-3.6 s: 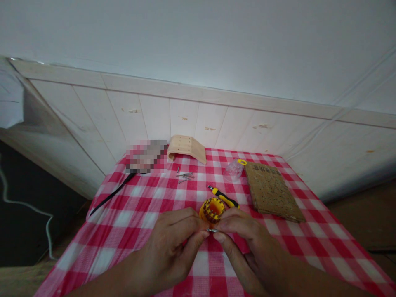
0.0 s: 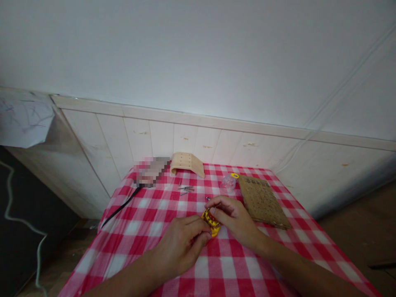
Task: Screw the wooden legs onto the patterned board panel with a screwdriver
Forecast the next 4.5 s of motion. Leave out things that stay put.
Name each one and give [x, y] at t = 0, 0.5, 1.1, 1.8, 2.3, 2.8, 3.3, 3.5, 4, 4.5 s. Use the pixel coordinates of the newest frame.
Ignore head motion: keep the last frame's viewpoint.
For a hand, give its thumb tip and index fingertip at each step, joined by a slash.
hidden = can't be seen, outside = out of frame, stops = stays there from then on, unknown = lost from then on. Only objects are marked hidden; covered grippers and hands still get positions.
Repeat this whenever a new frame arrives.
metal screwdriver bit: hidden hidden [217, 224] [219, 232] [216, 232] [215, 233] [231, 194] [226, 197] [215, 200] [213, 208]
left hand: [208, 232]/[211, 238] [207, 231]/[212, 235] [204, 223]/[210, 226] [209, 232]/[214, 235] [209, 233]/[212, 237] [209, 233]/[213, 237] [205, 227]/[210, 232] [206, 227]/[210, 232] [205, 226]/[212, 229] [206, 228]/[214, 231]
right hand: [209, 209]/[207, 208] [220, 198]/[215, 198] [232, 228]/[220, 223] [226, 234]/[222, 224] [223, 235]/[218, 226] [222, 237]/[216, 222] [238, 196]/[230, 195] [230, 196]/[227, 195] [217, 199]/[217, 199] [214, 206]/[213, 206]

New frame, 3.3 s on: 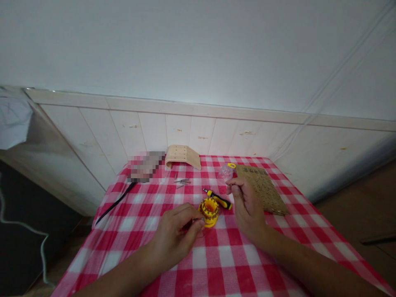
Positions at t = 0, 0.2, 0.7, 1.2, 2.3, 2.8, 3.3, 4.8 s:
metal screwdriver bit: [226, 184] [222, 187] [210, 191] [208, 200] [220, 183] hidden hidden [222, 185]
right hand: [234, 185]/[226, 185] [226, 186]/[223, 185] [212, 190]/[212, 190] [210, 197]/[208, 197] [222, 180]/[220, 185] [218, 193]/[209, 195] [212, 200]/[201, 204] [224, 179]/[224, 186]

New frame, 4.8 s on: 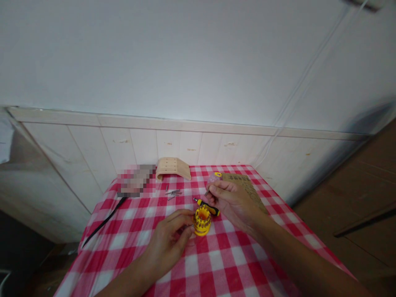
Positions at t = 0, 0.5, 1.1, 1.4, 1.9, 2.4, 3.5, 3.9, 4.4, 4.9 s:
yellow round bit holder: [202, 221] [202, 220] [200, 220] [201, 218] [202, 216] [202, 215] [199, 213] stops
metal screwdriver bit: [207, 192] [198, 201] hidden hidden hidden hidden hidden hidden hidden hidden
right hand: [208, 187]/[210, 193] [200, 198]/[200, 203] [196, 205]/[192, 210] [209, 197]/[202, 195] [216, 208]/[211, 203] [213, 218]/[209, 211] [212, 217]/[207, 213] [210, 218]/[206, 213] [210, 215]/[207, 212] [211, 214]/[208, 209]

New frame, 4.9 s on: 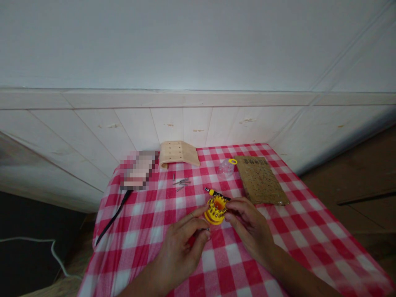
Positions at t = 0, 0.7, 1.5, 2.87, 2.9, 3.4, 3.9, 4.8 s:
yellow round bit holder: [216, 210] [216, 210] [215, 211] [216, 215] [216, 215] [216, 218] [214, 221] [215, 222]
left hand: [205, 229]/[213, 230] [205, 227]/[212, 230] [204, 226]/[209, 228] stops
right hand: [228, 212]/[225, 208] [226, 215]/[224, 207] [223, 218]/[220, 198] [221, 223]/[219, 198] [221, 223]/[219, 199] [217, 228]/[221, 211] [215, 235]/[221, 212] [216, 232]/[218, 209]

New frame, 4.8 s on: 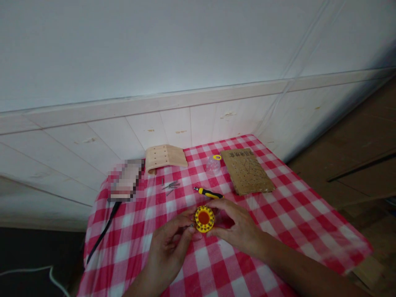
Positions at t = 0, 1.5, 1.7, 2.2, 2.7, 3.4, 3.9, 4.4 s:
right hand: [207, 229]/[206, 206] [204, 235]/[206, 208] [204, 238]/[209, 210] [203, 235]/[212, 210] [204, 234]/[215, 216] [207, 229]/[212, 210] [207, 227]/[209, 211] [208, 226]/[213, 212]

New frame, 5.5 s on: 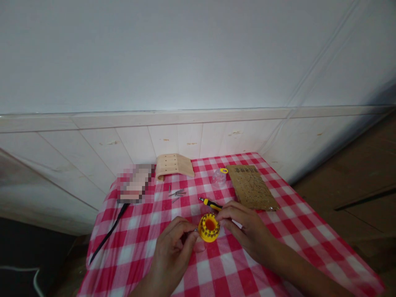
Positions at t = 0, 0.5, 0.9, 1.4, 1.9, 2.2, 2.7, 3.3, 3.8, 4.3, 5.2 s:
small metal screw: [197, 231] [196, 231] [194, 234] [194, 235] [194, 236] [194, 236] [194, 237] [194, 237] [193, 238] [189, 239] [190, 238]
metal screwdriver bit: hidden hidden [213, 219] [199, 234] [197, 236] [197, 237] [196, 238] [197, 238] [196, 238] [192, 238] [193, 237]
left hand: [195, 230]/[198, 235] [196, 231]/[199, 234] [198, 233]/[199, 236] [198, 234]/[198, 235] [197, 235]/[198, 236] [196, 235]/[197, 239] [194, 236]/[195, 241] [194, 236]/[194, 242] [198, 237]/[196, 243] [195, 240]/[190, 243] [194, 238]/[190, 245]
right hand: [221, 217]/[215, 224] [234, 200]/[229, 207] [219, 219]/[212, 219] [207, 231]/[201, 231] [206, 234]/[198, 234] [206, 234]/[198, 237] [206, 234]/[199, 238] [207, 236]/[199, 238] [205, 237]/[198, 238] [202, 238]/[191, 237] [201, 237]/[191, 233]

